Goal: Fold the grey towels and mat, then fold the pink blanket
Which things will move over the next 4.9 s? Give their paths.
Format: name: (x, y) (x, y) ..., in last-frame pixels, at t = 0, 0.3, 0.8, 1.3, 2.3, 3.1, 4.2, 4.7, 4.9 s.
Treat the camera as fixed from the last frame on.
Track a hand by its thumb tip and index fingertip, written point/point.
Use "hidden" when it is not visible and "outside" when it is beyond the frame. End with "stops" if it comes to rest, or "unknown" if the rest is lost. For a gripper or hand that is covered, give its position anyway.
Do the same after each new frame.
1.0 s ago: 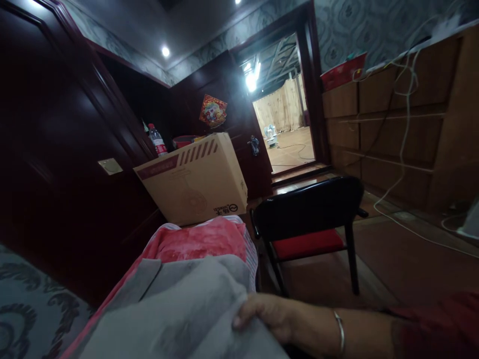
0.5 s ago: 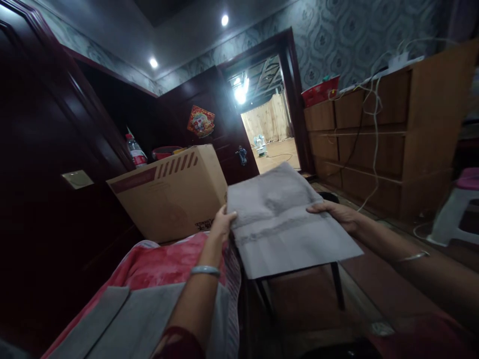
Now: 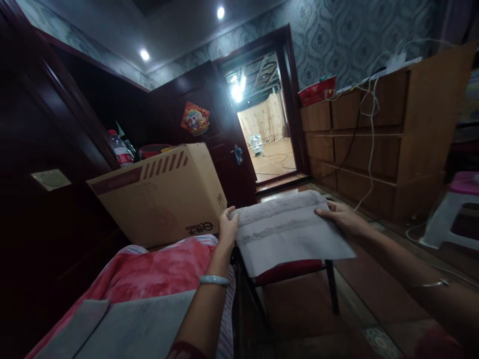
grey towel: (284, 223) (284, 224) (281, 222) (281, 219) (251, 254) hidden hidden hidden hidden
grey towel: (127, 331) (127, 331) (127, 331) (127, 331) (127, 331) (127, 331) outside outside outside
left hand: (238, 216)/(236, 207) (238, 215)/(238, 209) (268, 229)/(255, 209) (266, 229)/(256, 210) unknown
right hand: (312, 213)/(312, 208) (319, 207)/(322, 203) (291, 219)/(286, 195) (294, 219)/(291, 197) outside outside (112, 356)/(113, 342) (108, 322)/(113, 315) (105, 304)/(109, 303)

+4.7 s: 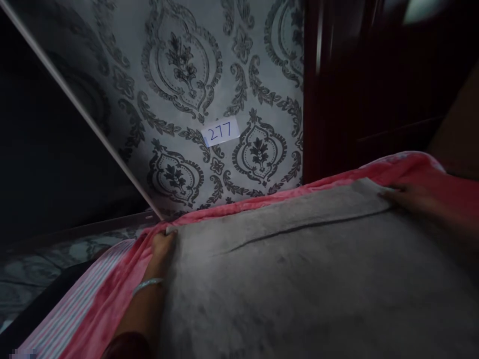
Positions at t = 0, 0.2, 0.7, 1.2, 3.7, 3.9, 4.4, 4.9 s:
grey towel: (292, 299) (298, 289) (289, 287) (295, 294) stops
right hand: (380, 190)/(380, 188) (385, 173)/(383, 174) (362, 182)/(369, 185) (286, 222)/(275, 208) unknown

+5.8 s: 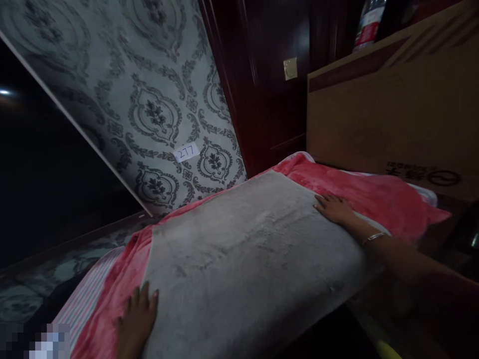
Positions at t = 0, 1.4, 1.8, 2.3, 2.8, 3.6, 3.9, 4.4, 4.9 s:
left hand: (151, 291)/(145, 284) (146, 295)/(142, 283) (201, 247)/(197, 238) (172, 238)/(168, 233) (194, 228)/(193, 220) (174, 228)/(167, 227) (202, 245)/(202, 235) (154, 301)/(153, 283) (250, 313)/(246, 281)

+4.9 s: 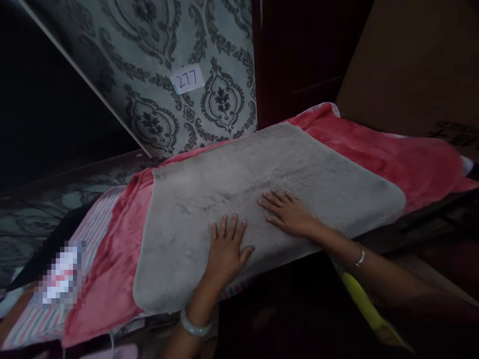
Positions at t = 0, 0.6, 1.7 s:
left hand: (246, 245)/(245, 222) (164, 274)/(152, 263) (168, 273)/(161, 257)
right hand: (266, 218)/(258, 202) (357, 195)/(352, 183) (344, 197)/(332, 183)

